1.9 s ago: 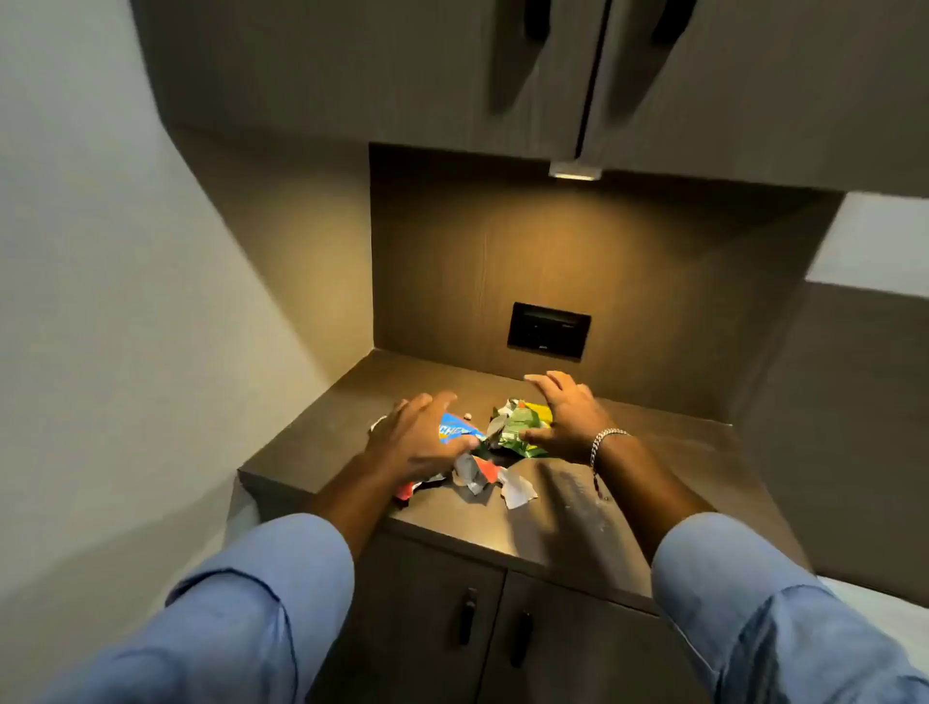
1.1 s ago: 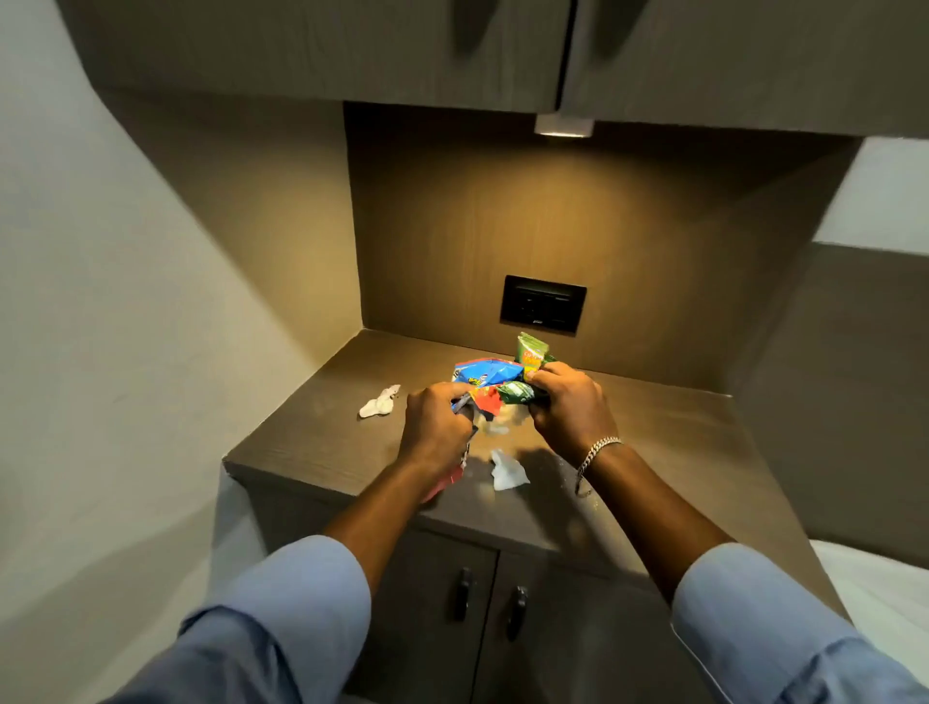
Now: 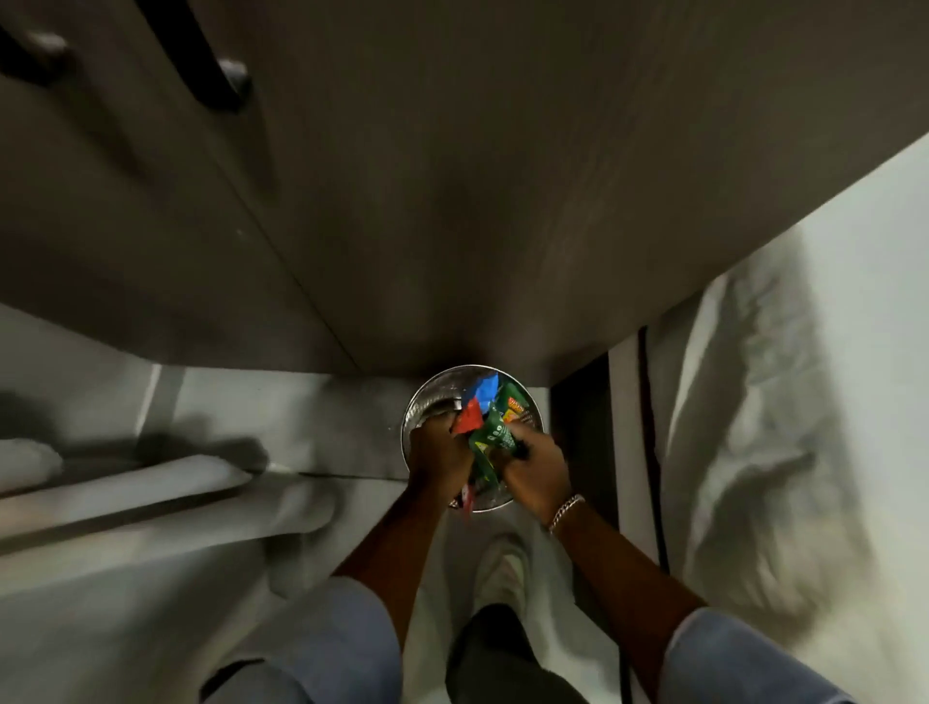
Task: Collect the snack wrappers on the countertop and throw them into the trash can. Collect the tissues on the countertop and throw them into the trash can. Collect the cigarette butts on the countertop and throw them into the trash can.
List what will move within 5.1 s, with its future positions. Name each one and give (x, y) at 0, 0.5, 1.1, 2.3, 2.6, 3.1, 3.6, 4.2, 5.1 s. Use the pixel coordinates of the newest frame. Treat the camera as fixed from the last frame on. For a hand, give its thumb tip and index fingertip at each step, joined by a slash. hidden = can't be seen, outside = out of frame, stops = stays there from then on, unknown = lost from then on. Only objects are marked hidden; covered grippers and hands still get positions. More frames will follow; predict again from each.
colorful snack wrappers: (486, 418) (440, 468) stops
large white tissue: hidden hidden hidden (508, 409) (497, 458) hidden hidden hidden hidden
left hand: (479, 424)/(479, 413) (391, 423)/(401, 384) unknown
right hand: (491, 453)/(487, 437) (512, 435)/(509, 409) unknown

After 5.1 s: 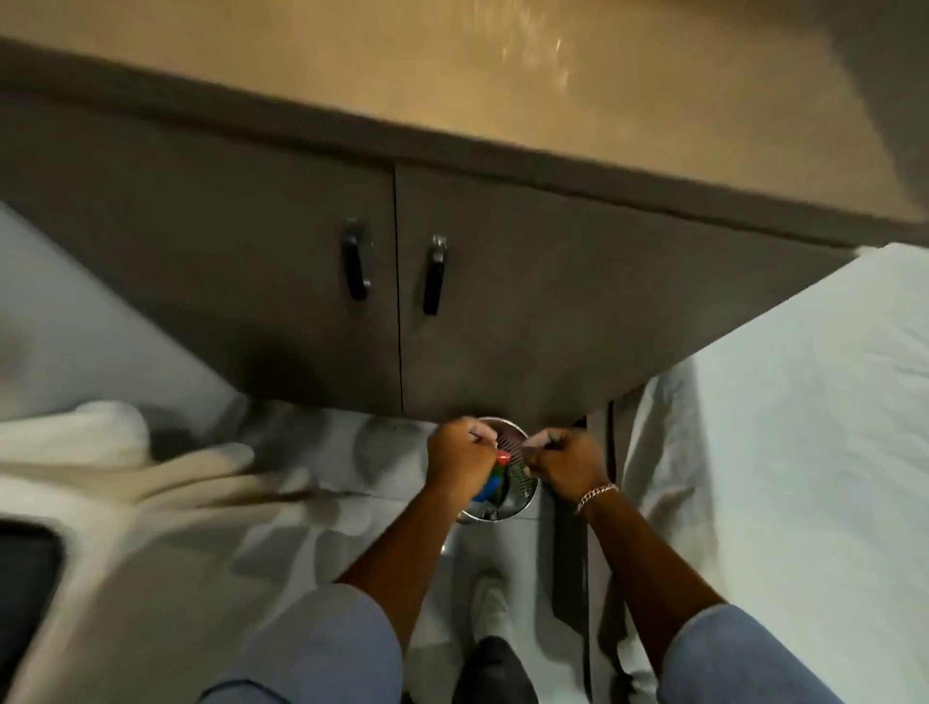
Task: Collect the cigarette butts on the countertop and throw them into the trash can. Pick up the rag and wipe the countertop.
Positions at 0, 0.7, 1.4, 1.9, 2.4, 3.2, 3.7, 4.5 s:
folded green rag: outside outside outside (522, 467) (553, 457) outside outside (582, 528)
metal trash can: (495, 469) (495, 469) (495, 469) (484, 473) (466, 475) (487, 326) (556, 351) (531, 431)
left hand: (488, 438)/(499, 437) (111, 523)/(106, 495) outside (463, 485)/(449, 486) (430, 494)/(424, 504) (368, 363)/(353, 371) (430, 386)/(428, 388) (452, 457)/(453, 443)
right hand: (520, 459)/(525, 458) (203, 531)/(206, 513) outside (526, 480)/(531, 456) (570, 470)/(564, 438) outside (559, 17)/outside (626, 561)/(543, 515)

